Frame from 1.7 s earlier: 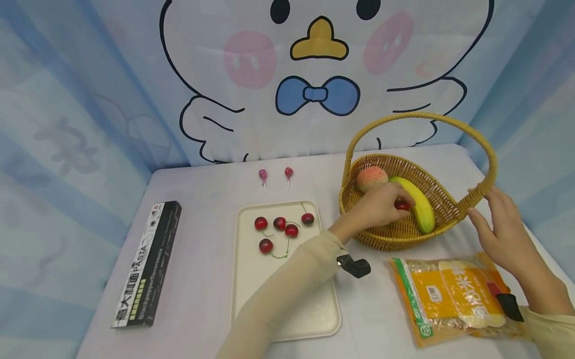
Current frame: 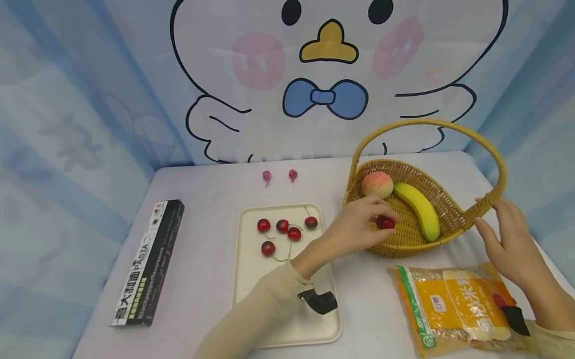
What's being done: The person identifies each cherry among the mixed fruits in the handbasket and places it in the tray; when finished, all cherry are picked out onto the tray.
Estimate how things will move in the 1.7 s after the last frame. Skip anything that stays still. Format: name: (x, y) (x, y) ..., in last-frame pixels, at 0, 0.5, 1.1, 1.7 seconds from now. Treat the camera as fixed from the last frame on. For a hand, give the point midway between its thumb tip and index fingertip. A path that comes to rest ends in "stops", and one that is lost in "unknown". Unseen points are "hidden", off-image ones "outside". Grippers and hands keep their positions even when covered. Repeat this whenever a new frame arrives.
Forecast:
red cherry: (385, 222) (365, 221) (334, 222) (320, 229)
left hand: (396, 226) (376, 225) (345, 224) (330, 230)

